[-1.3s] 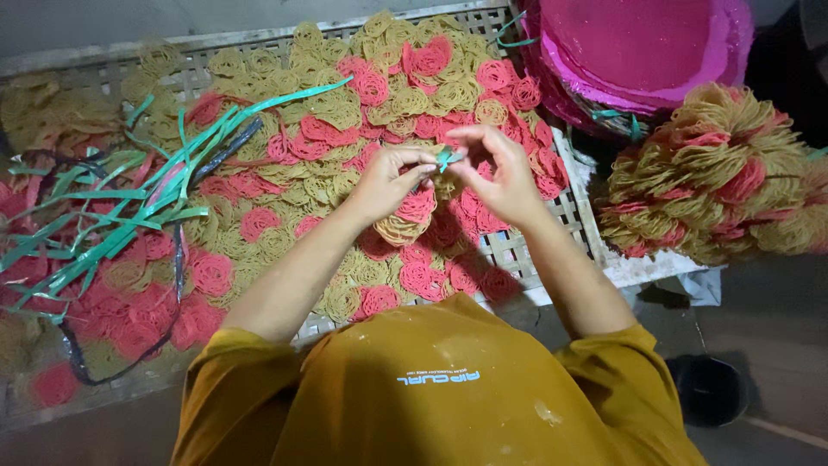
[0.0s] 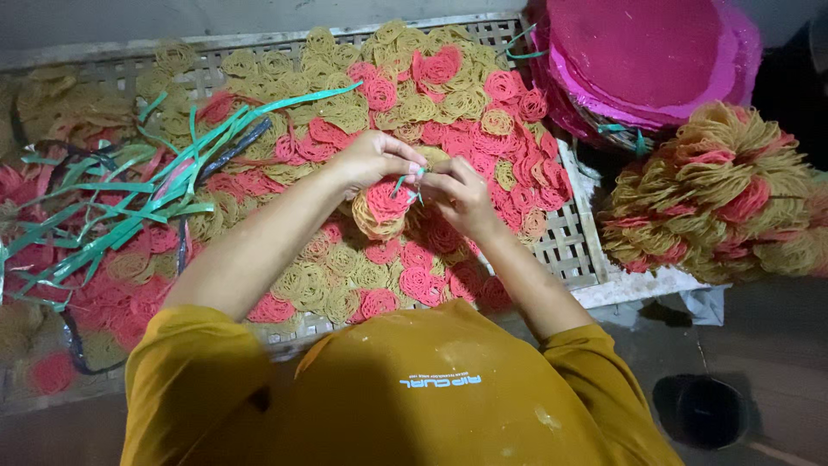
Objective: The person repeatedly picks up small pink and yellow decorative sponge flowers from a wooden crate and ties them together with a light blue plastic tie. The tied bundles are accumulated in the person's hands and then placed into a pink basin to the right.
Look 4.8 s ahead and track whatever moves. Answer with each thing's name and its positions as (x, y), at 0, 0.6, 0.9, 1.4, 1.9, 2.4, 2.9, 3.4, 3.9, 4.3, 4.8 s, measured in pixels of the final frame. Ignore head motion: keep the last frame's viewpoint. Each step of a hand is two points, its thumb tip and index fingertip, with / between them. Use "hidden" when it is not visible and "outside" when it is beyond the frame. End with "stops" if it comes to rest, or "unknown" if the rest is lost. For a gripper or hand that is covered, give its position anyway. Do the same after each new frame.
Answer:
ring of yellow and pink flowers strung on a plastic tie: (395, 198) (391, 198) (389, 195) (382, 197) (392, 196) (403, 200) (411, 210) (423, 236) (421, 234) (423, 230) (423, 205)
left hand: (422, 167)/(428, 162) (415, 166)/(423, 161) (405, 162)/(410, 158) (360, 159)/(353, 150) (359, 155)/(360, 147) (375, 159)/(378, 154) (374, 175)/(379, 171) (427, 208)/(434, 205) (423, 203)/(428, 196) (426, 203)/(427, 193) (434, 185)/(440, 179)
right hand: (422, 192)/(419, 174) (411, 184)/(409, 172) (409, 182)/(404, 174) (416, 194)/(406, 192) (437, 182)/(427, 169) (450, 185)/(446, 191) (463, 194)/(463, 199) (447, 191)/(450, 190) (427, 208)/(425, 193) (433, 202)/(434, 184) (440, 178)/(441, 175)

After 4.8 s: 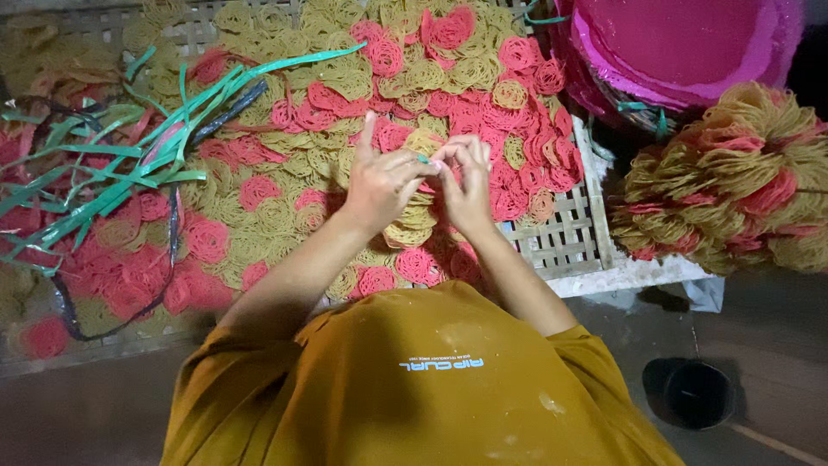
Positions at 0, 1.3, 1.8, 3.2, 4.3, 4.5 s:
ring of yellow and pink flowers strung on a plastic tie: (417, 194) (402, 187) (402, 183) (395, 194) (409, 189) (413, 208)
left hand: (429, 173)/(435, 168) (364, 155)/(354, 156) (368, 139)/(403, 147) (357, 154)/(397, 165) (334, 160)/(392, 156) (346, 171)/(405, 178)
right hand: (436, 165)/(437, 162) (445, 194)/(449, 190) (422, 183)/(428, 168) (418, 222)/(421, 208) (458, 201)/(474, 156) (460, 217)/(473, 176)

